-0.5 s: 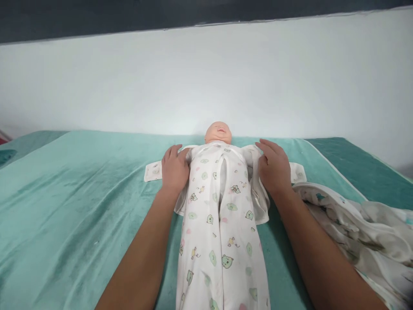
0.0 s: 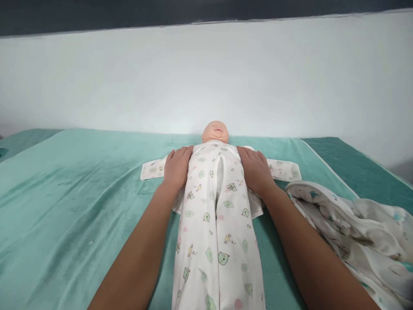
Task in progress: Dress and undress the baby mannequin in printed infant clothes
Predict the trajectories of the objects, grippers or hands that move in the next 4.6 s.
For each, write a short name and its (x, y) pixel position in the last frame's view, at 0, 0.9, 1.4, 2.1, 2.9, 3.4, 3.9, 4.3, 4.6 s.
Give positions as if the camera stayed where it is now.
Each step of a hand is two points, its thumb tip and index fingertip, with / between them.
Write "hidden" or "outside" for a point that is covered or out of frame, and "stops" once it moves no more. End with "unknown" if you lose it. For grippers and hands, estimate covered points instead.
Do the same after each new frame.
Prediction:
baby mannequin: (215, 158) (215, 159) (216, 159) (216, 158) (215, 159) (216, 151) (218, 149) (223, 172) (222, 169)
printed baby shirt: (253, 200) (257, 194) (258, 195) (257, 194) (256, 193) (184, 189) (184, 189) (193, 187) (191, 188)
left hand: (188, 159)/(194, 148) (184, 162)/(186, 153) (184, 162)/(186, 152) (185, 161)/(187, 154) (184, 162)/(186, 154) (182, 162)/(184, 152) (178, 164)/(181, 156) (175, 162)/(178, 159) (176, 158)/(176, 152)
right hand: (242, 163)/(238, 149) (248, 164)/(244, 149) (246, 163)/(243, 155) (245, 161)/(241, 154) (245, 158)/(238, 142) (187, 158)/(185, 153) (182, 165)/(183, 159) (195, 153)/(199, 150) (185, 155)/(189, 151)

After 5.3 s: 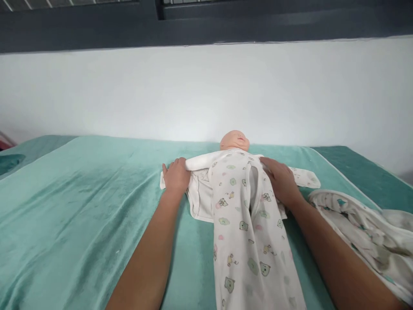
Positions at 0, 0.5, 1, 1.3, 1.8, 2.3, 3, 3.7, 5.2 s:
baby mannequin: (237, 169) (232, 168) (227, 167) (224, 165) (217, 168) (210, 163) (207, 165) (214, 172) (223, 178)
printed baby shirt: (203, 195) (200, 197) (276, 196) (276, 195) (270, 194) (266, 191) (266, 193) (271, 198) (278, 204)
left hand: (185, 167)/(187, 165) (190, 172)/(193, 159) (266, 165)/(263, 167) (265, 173)/(266, 171) (258, 174)/(261, 171) (251, 160)/(254, 159) (247, 157)/(251, 155) (265, 165)/(262, 170) (239, 166)/(235, 171)
right hand: (265, 167)/(256, 159) (275, 173)/(263, 161) (276, 170)/(266, 159) (280, 168)/(269, 159) (280, 168)/(267, 162) (285, 168)/(273, 163) (291, 171)/(286, 158) (280, 173)/(268, 158) (244, 179)/(245, 168)

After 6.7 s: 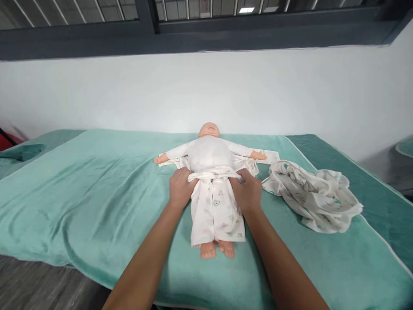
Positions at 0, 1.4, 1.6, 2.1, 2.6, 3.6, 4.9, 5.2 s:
printed baby pants: (216, 208) (216, 213) (216, 210) (216, 203) (218, 212) (218, 267) hidden (213, 278)
left hand: (194, 175)/(190, 182) (214, 272)/(206, 199) (218, 258)/(210, 201) (211, 231)/(208, 194) (205, 221)/(205, 200) (176, 252)/(196, 219) unknown

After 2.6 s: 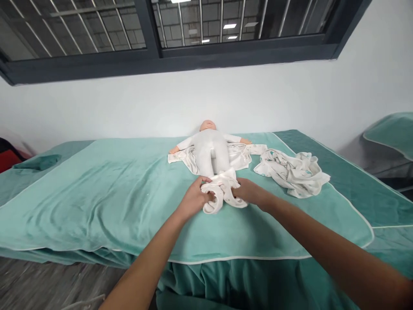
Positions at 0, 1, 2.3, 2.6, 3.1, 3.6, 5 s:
baby mannequin: (211, 147) (211, 147) (211, 147) (211, 147) (211, 147) (211, 147) (156, 141)
printed baby pants: (222, 190) (226, 188) (231, 197) (225, 190) (196, 165) (184, 193) (185, 193)
left hand: (213, 196)/(211, 182) (205, 185)/(213, 171) (226, 140)/(228, 134) (191, 154)/(183, 150) (202, 104)/(208, 108) unknown
right hand: (225, 194)/(230, 191) (228, 161)/(243, 153) (232, 93)/(246, 102) (244, 96)/(262, 103) (189, 76)/(196, 96) (188, 156)/(192, 141) (165, 126)/(169, 127)

